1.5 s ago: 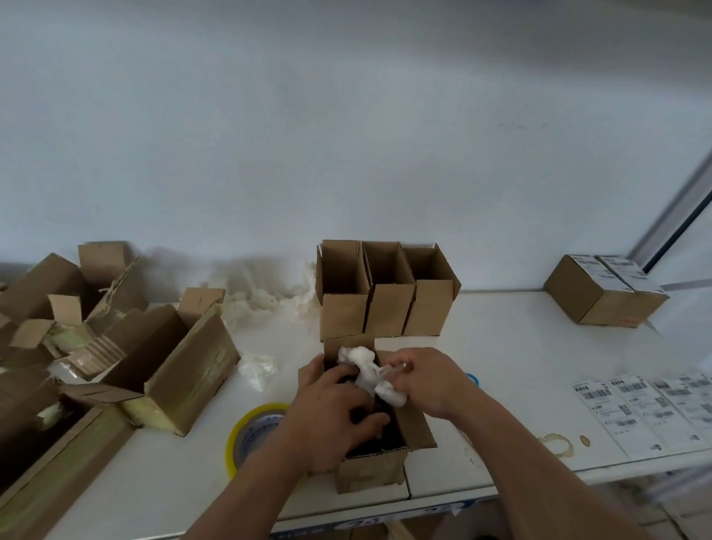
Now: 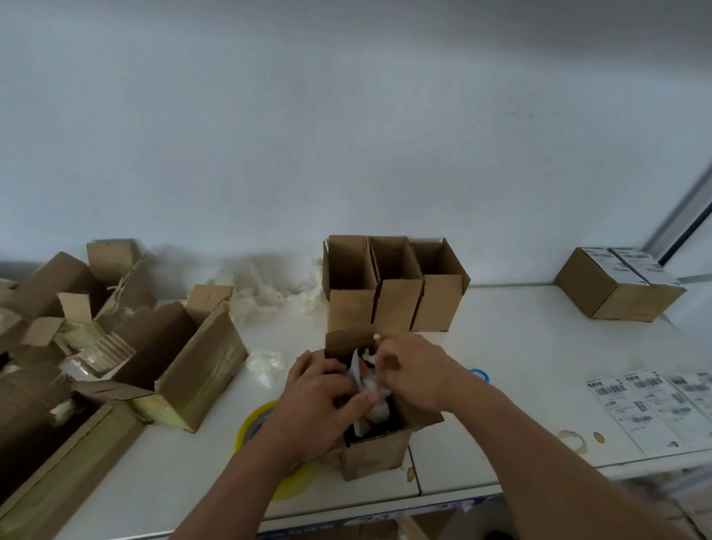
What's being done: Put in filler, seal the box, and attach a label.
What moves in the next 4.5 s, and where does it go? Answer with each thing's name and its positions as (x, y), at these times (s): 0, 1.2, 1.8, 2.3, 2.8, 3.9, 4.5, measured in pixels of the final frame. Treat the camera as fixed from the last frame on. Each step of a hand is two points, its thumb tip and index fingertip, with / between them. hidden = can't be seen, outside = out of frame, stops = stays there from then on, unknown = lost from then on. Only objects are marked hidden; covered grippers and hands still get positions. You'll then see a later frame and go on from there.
small cardboard box: (376, 423) (438, 416) (441, 422) (432, 418) (422, 414) (411, 418) (427, 446)
white crumpled filler wad: (373, 395) (404, 395) (404, 395) (404, 395) hidden hidden hidden
left hand: (373, 393)/(365, 402) (368, 340)/(371, 348) (380, 327)/(386, 365) (336, 319)/(356, 314) (361, 345)/(363, 344) (369, 349)/(359, 357) (334, 359)/(324, 366)
right hand: (374, 369)/(370, 368) (393, 421)/(421, 343) (391, 395)/(423, 332) (383, 399)/(391, 352) (369, 416)/(381, 370) (367, 431)/(385, 408) (382, 413)/(411, 363)

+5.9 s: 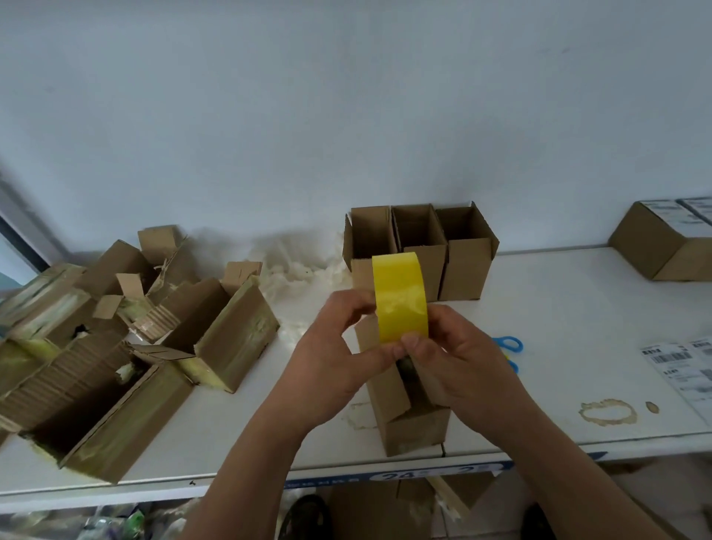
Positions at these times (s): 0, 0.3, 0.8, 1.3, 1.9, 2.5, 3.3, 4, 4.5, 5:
small cardboard box: (407, 399) (407, 399) (407, 399) (407, 399) (407, 399) (407, 399) (407, 399) (407, 399) (396, 352) (396, 348)
yellow tape roll: (399, 298) (405, 310) (409, 305) (414, 303) (426, 302) (417, 315) (416, 375) (424, 370) (420, 365) (420, 366)
left hand: (405, 343)/(386, 298) (409, 309)/(414, 283) (398, 293)/(402, 300) (402, 292)/(399, 286) (412, 287)/(414, 288) (391, 270)/(400, 273) (373, 297)/(380, 301) (371, 308)/(382, 310) (384, 316)/(382, 314) (419, 300)/(413, 311)
right hand: (410, 333)/(402, 316) (415, 336)/(404, 315) (406, 330)/(405, 310) (408, 326)/(406, 305) (416, 319)/(415, 303) (394, 331)/(406, 299) (391, 344)/(397, 344) (396, 331)/(403, 344) (396, 324)/(405, 338) (398, 317)/(404, 333)

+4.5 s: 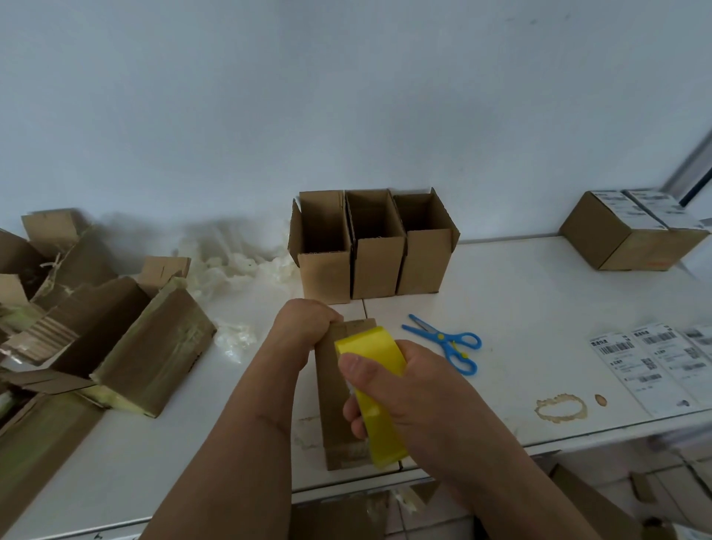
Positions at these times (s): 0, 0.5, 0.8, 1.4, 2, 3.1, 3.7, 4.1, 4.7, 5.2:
small cardboard box: (343, 390) (337, 404) (339, 424) (354, 440) (384, 533) outside outside (434, 512) (437, 523) outside
yellow tape roll: (374, 394) (373, 399) (371, 415) (401, 508) (408, 537) outside outside (386, 528) (395, 539) outside
left hand: (337, 316)/(335, 314) (375, 300)/(369, 313) (379, 321)/(358, 341) (378, 318)/(355, 347) (402, 343)/(358, 338) (409, 437)/(357, 350) (398, 437)/(363, 354) (393, 436)/(360, 348) (393, 419)/(364, 339) (380, 448)/(371, 478)
right hand: (345, 342)/(357, 355) (346, 341)/(356, 348) (364, 354)/(369, 378) (389, 426)/(387, 453) (390, 462)/(390, 495) (382, 526)/outside (381, 499)/(376, 503) (374, 485)/(372, 481) (374, 485)/(379, 498) (367, 513)/(372, 496)

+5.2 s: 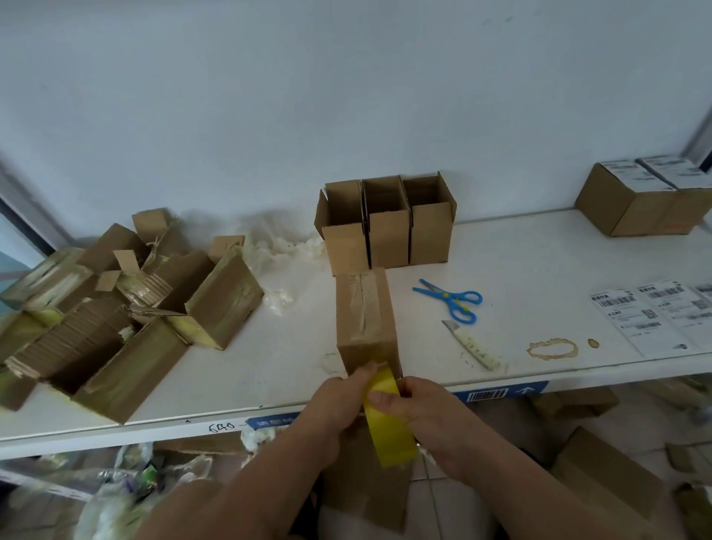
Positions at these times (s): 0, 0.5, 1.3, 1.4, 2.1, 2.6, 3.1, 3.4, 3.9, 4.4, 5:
small cardboard box: (366, 321) (366, 321) (366, 321) (366, 321) (366, 321) (366, 321) (366, 321) (366, 321) (393, 314) (388, 305) (388, 299)
yellow tape roll: (388, 419) (388, 416) (383, 424) (381, 421) (399, 417) (400, 414) (401, 415) (400, 413) (392, 417) (349, 402) (326, 388)
cream utility knife: (472, 345) (461, 336) (413, 335) (414, 331) (417, 369) (444, 369) (458, 335) (456, 353) stops
left hand: (378, 357)/(374, 384) (378, 359)/(375, 361) (398, 360)/(391, 365) (400, 354)/(390, 360) (382, 360)/(388, 364) (387, 360)/(393, 363) (398, 357)/(398, 358) (400, 353)/(398, 355) (398, 353)/(396, 357) (352, 340)/(359, 345) (333, 332)/(343, 334)
right hand: (362, 386)/(372, 391) (457, 339)/(466, 325) (396, 349)/(408, 316) (399, 345)/(411, 312) (415, 365)/(418, 366) (451, 370)/(452, 367) (460, 329)/(464, 322) (475, 326)/(473, 326) (399, 344)/(401, 313) (390, 332)/(396, 305) (345, 344)/(349, 328)

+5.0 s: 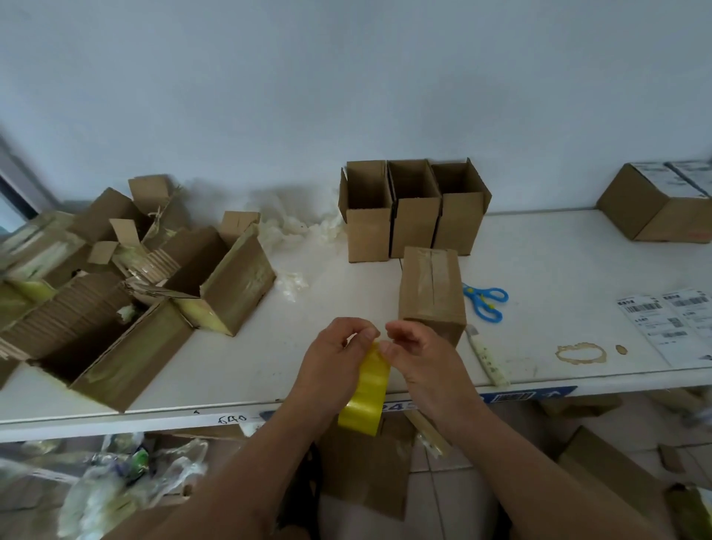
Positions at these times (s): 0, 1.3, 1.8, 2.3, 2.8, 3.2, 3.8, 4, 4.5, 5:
small cardboard box: (432, 294) (432, 294) (432, 294) (435, 297) (431, 299) (426, 316) (429, 328) stops
yellow tape roll: (365, 390) (377, 385) (355, 354) (316, 336) (324, 340) stops
left hand: (367, 327)/(378, 329) (371, 329)/(380, 334) (354, 302)/(350, 306) (370, 316)/(361, 320) (430, 250)/(414, 236) (444, 273)/(411, 259) (436, 261)/(421, 278) (437, 262)/(423, 276) (439, 256)/(428, 248) (622, 325)/(604, 321)
right hand: (380, 340)/(382, 322) (387, 330)/(384, 330) (435, 302)/(443, 291) (426, 326)/(460, 276) (416, 328)/(448, 290) (419, 352)/(437, 307) (433, 317)/(440, 311) (436, 314)/(442, 311) (474, 302)/(467, 308) (651, 332)/(644, 326)

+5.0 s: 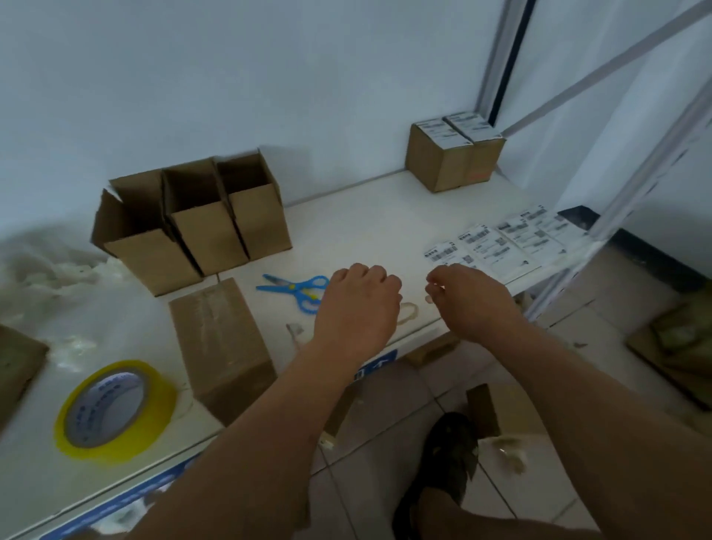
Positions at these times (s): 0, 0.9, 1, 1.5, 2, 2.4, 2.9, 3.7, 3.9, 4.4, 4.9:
white shipping label: (449, 261) (450, 257) (446, 254) (348, 265) (245, 302) (220, 310) (220, 326) (221, 329) stops
left hand: (398, 288)/(391, 286) (427, 277)/(420, 268) (422, 274)/(414, 264) (269, 276)/(267, 271) (139, 311)/(149, 315) (141, 316)/(155, 320) (174, 334)/(182, 349) (200, 353)/(197, 343) (200, 353)/(198, 345) (200, 355)/(195, 346) (196, 362)/(194, 355)
right hand: (428, 283)/(428, 277) (460, 269)/(479, 266) (460, 265)/(475, 260) (371, 254)/(374, 256) (261, 303)/(262, 304) (231, 303)/(242, 296) (234, 311)/(242, 300) (236, 316)/(244, 305) (234, 317)/(241, 308) (234, 321)/(240, 310) (226, 313)/(244, 300)

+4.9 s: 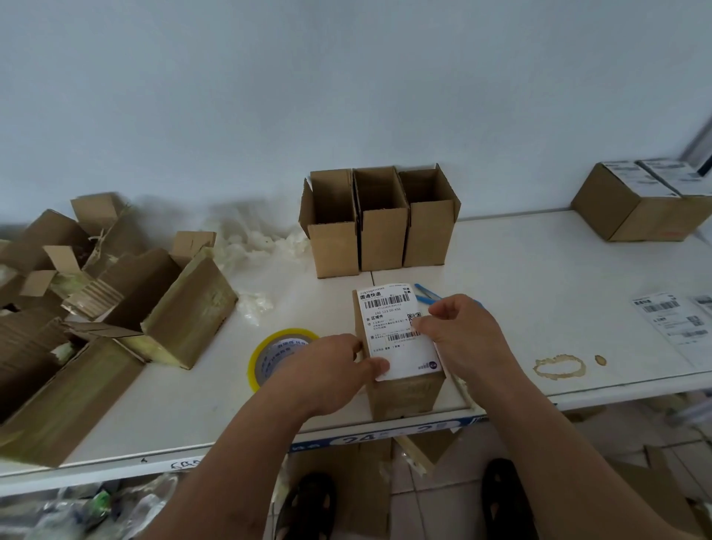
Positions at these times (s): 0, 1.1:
right hand: (412, 315)/(426, 306) (380, 286)/(387, 291)

